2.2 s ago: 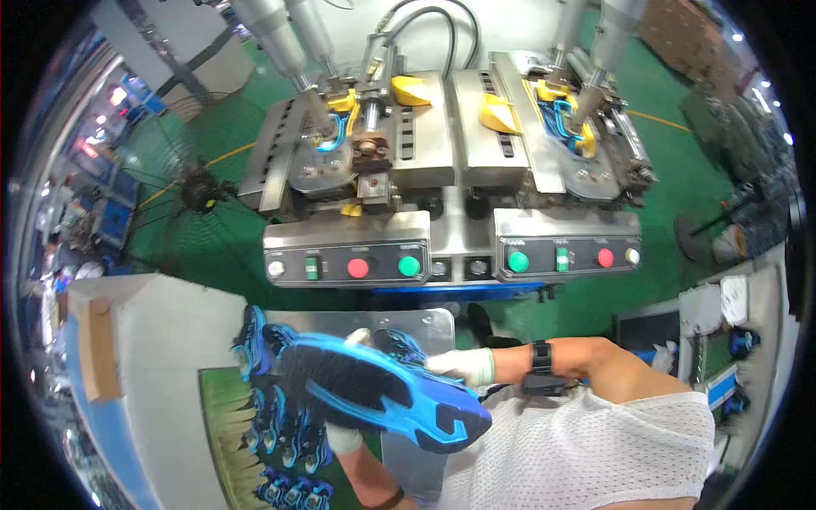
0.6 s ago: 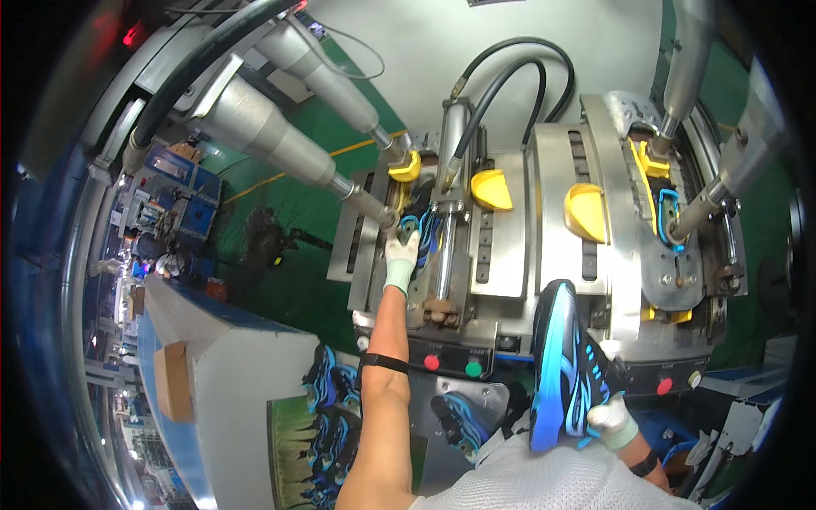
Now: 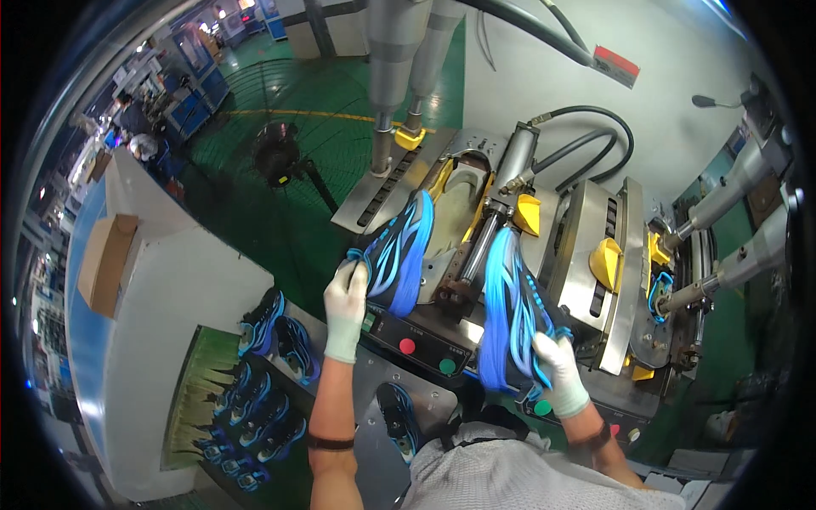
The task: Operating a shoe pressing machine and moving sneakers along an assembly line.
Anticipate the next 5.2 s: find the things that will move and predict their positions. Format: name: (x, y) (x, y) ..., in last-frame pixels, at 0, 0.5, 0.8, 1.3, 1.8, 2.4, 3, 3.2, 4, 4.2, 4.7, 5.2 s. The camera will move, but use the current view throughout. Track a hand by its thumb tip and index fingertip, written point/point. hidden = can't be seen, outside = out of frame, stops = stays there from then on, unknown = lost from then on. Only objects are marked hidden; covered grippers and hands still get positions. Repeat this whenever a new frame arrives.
black and blue sneaker: (516, 314) (469, 209) (448, 217) (446, 204) stops
black and blue sneaker: (395, 252) (337, 421) (346, 454) (347, 450) (349, 446) (481, 472) hidden hidden hidden hidden hidden hidden
black and blue sneaker: (399, 419) (399, 419) (399, 419) (399, 419) (398, 417) (499, 493) hidden hidden hidden hidden hidden hidden
black and blue sneaker: (251, 477) (251, 477) (251, 477) (251, 477) (251, 477) (251, 477) (251, 477) (251, 477) (251, 477) (251, 477) (260, 484) (323, 488)
left hand: (361, 268)/(362, 266) (334, 442)/(329, 436) (380, 468)/(351, 463) (386, 457)/(360, 455) (392, 455)/(363, 446) (458, 478)/(451, 463) outside outside (325, 443)/(326, 439) (303, 485)/(292, 485) (256, 480)/(251, 479) (340, 484)/(336, 478)
right hand: (535, 337)/(528, 316) (474, 197)/(481, 197) (452, 206)/(453, 202) (456, 362)/(441, 332) (400, 421)/(410, 396) (499, 489)/(524, 469) unknown

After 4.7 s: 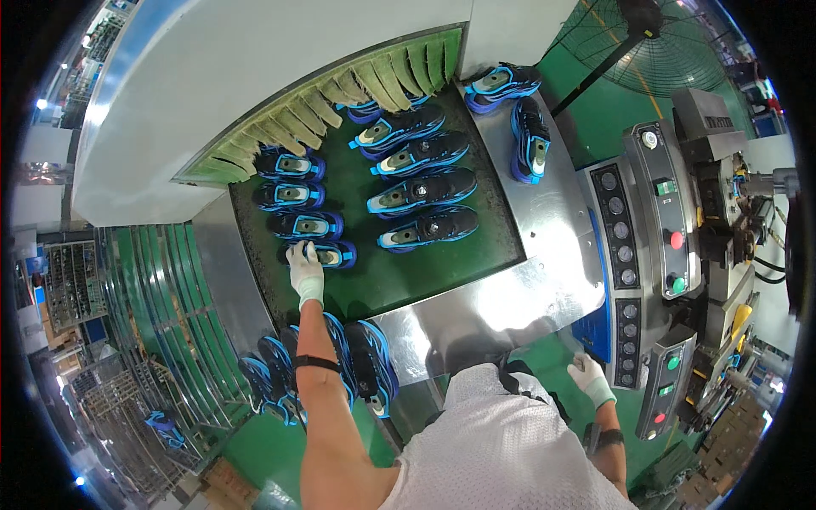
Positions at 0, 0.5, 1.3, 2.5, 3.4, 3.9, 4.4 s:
black and blue sneaker: (731, 363) (731, 363) (716, 362) (602, 329) (556, 293) stops
black and blue sneaker: (321, 255) (501, 317) (659, 450) (703, 336) (724, 364) stops
black and blue sneaker: (428, 229) (428, 229) (428, 229) (428, 229) (428, 229) (448, 236) (668, 332)
left hand: (312, 245)/(301, 240) (513, 321)/(511, 310) (708, 359)/(715, 336) (569, 332)/(562, 308) (463, 242)/(453, 216) (445, 249)/(442, 232) (661, 311)/(671, 285)
right hand: (570, 368)/(578, 355) (511, 351)/(524, 311) (643, 465)/(639, 447) (701, 329)/(701, 338) (632, 355)/(656, 342) (592, 363)/(610, 347) (661, 342)/(638, 332)

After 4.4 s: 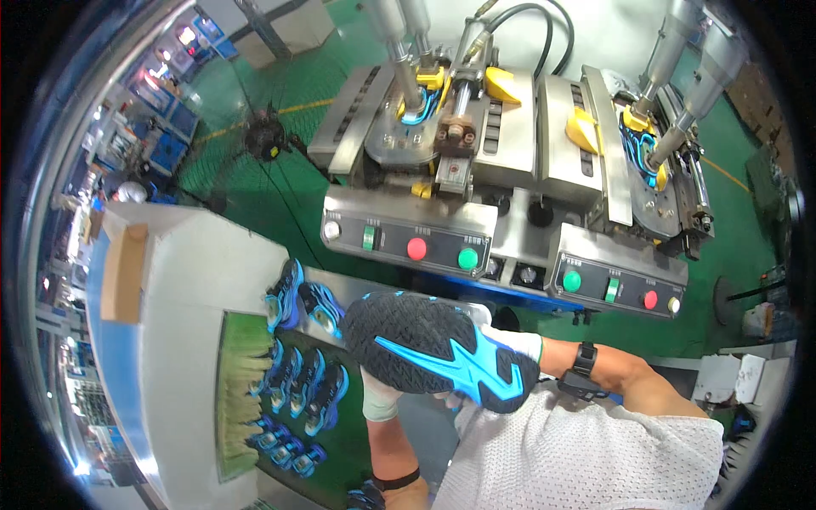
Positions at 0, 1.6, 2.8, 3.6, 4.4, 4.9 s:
black and blue sneaker: (421, 105) (419, 140) (394, 379) (396, 375) (556, 354) (717, 426)
black and blue sneaker: (434, 364) (434, 364) (434, 364) (428, 353) (579, 390) (690, 496)
black and blue sneaker: (440, 351) (578, 211) (440, 135) (414, 117) stops
left hand: (408, 354)/(395, 328) (400, 139)/(390, 151) (432, 406)/(405, 404) (429, 391)/(408, 385) (541, 392)/(535, 365) (699, 441)/(715, 417)
right hand: (470, 345)/(445, 363) (593, 255)/(577, 234) (428, 132)/(436, 135) (435, 383)/(440, 353) (588, 395)/(605, 376) (686, 503)/(691, 508)

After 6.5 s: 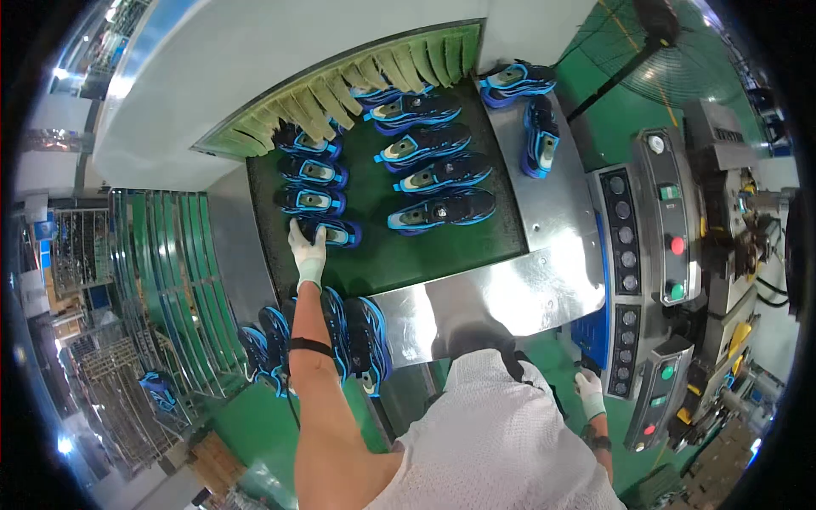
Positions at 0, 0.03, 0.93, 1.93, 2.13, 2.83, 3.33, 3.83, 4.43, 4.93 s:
black and blue sneaker: (725, 382) (725, 382) (725, 382) (710, 352) (712, 372) (570, 293) (566, 285) stops
black and blue sneaker: (326, 233) (328, 232) (622, 328) (652, 466) (677, 451) (702, 364) (722, 379) stops
black and blue sneaker: (441, 212) (441, 212) (441, 212) (441, 212) (441, 212) (441, 212) (441, 212) (450, 218) (580, 308) (700, 353)
left hand: (325, 227)/(294, 219) (323, 223)/(294, 213) (619, 343)/(621, 335) (713, 345)/(719, 330) (709, 356)/(713, 344) (546, 295)/(545, 264) (551, 303)/(550, 273) (445, 234)/(444, 204) (552, 325)/(567, 296) (686, 296)/(691, 275)
right hand: (579, 373)/(581, 369) (581, 368)/(584, 364) (585, 356)/(599, 339) (629, 472)/(629, 458) (659, 459)/(657, 449) (704, 355)/(699, 358) (640, 333)/(666, 333) (573, 383)/(597, 371) (595, 345)/(570, 334) (690, 400)/(698, 355)

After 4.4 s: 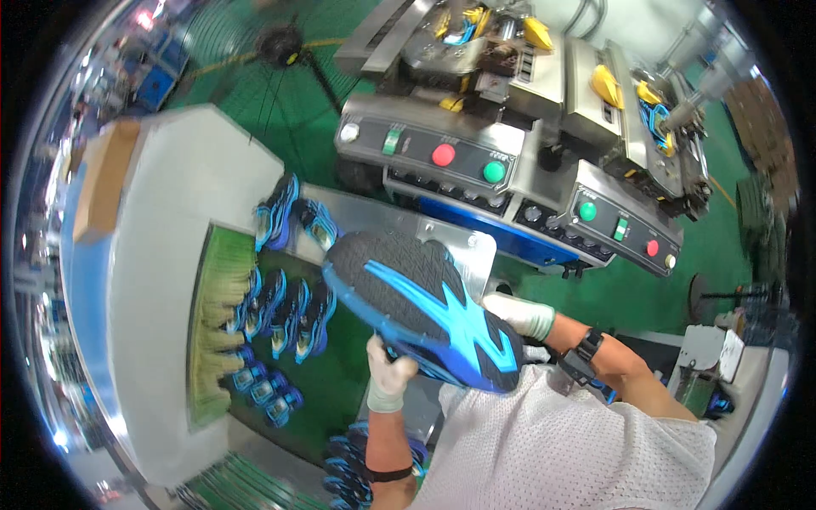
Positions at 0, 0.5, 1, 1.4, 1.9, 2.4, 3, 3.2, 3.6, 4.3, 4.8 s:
black and blue sneaker: (440, 259) (440, 259) (440, 259) (440, 259) (440, 259) (440, 259) (440, 259) (440, 259) (440, 259) (440, 259) (430, 290)
black and blue sneaker: (464, 28) (464, 28) (464, 28) (450, 69) (429, 65) (379, 247) (394, 313) (394, 308) (390, 293) (384, 314) (392, 310)
black and blue sneaker: (423, 312) (573, 177) (596, 156) (594, 183) (558, 130) (458, 72) (456, 81) (454, 80) (463, 68) (445, 53) (445, 53)
left hand: (405, 353)/(398, 322) (474, 191)/(461, 171) (422, 70)/(398, 60) (435, 80)/(416, 74) (399, 74)/(397, 88) (367, 302)/(367, 303) (421, 357)/(387, 357) (420, 344)/(389, 343) (415, 329)/(389, 330) (424, 325)/(394, 323) (422, 329)/(397, 320)
right hand: (474, 312)/(458, 323) (619, 214)/(579, 177) (643, 191)/(598, 162) (634, 213)/(607, 187) (587, 149)/(577, 132) (450, 55)/(453, 55) (450, 62)/(461, 61) (441, 63)/(459, 62) (442, 38)/(457, 45) (473, 228)/(466, 188) (434, 301)/(454, 277)

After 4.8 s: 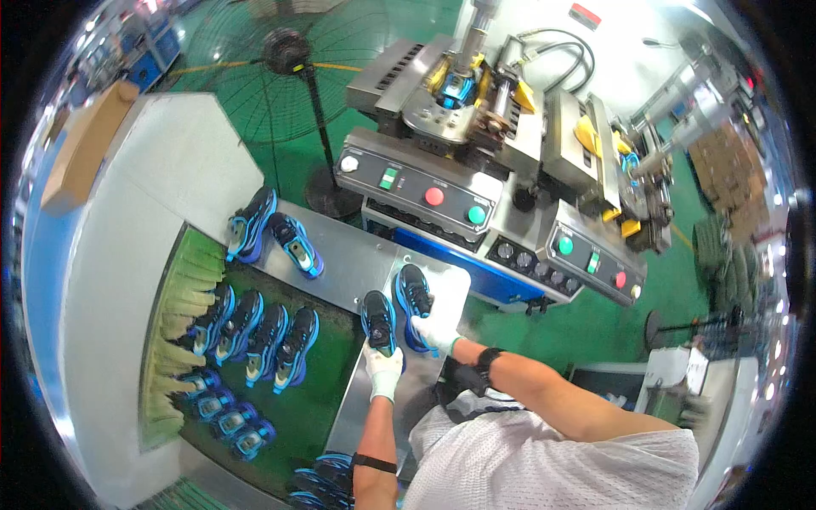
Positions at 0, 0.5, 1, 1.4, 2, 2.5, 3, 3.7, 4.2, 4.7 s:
black and blue sneaker: (414, 306) (573, 356) (645, 470) (648, 464) hidden hidden hidden (658, 469) stops
black and blue sneaker: (379, 324) (546, 335) (671, 404) (667, 404) hidden hidden hidden (679, 415) stops
black and blue sneaker: (630, 166) (630, 166) (630, 166) (630, 166) (630, 166) (630, 166) (630, 166) (630, 166) (600, 171) (594, 223)
black and blue sneaker: (252, 439) (252, 439) (252, 439) (252, 439) (252, 439) (260, 435) (319, 413) (639, 299) (651, 315) (625, 195)
left hand: (398, 347)/(371, 336) (536, 362)/(520, 351) (659, 417)/(673, 395) (657, 416)/(665, 397) (292, 394)/(281, 393) (251, 430)/(243, 435) (325, 407)/(316, 405) (627, 207)/(619, 182) (598, 174)/(590, 151) (568, 230)/(549, 209)
right hand: (415, 318)/(435, 295) (578, 366)/(582, 360) (641, 473)/(642, 482) (659, 464)/(663, 473) (537, 361)/(536, 346) (538, 347)/(540, 341) (404, 386)/(389, 355) (642, 320)/(632, 305) (650, 337)/(638, 327) (631, 192)/(627, 193)

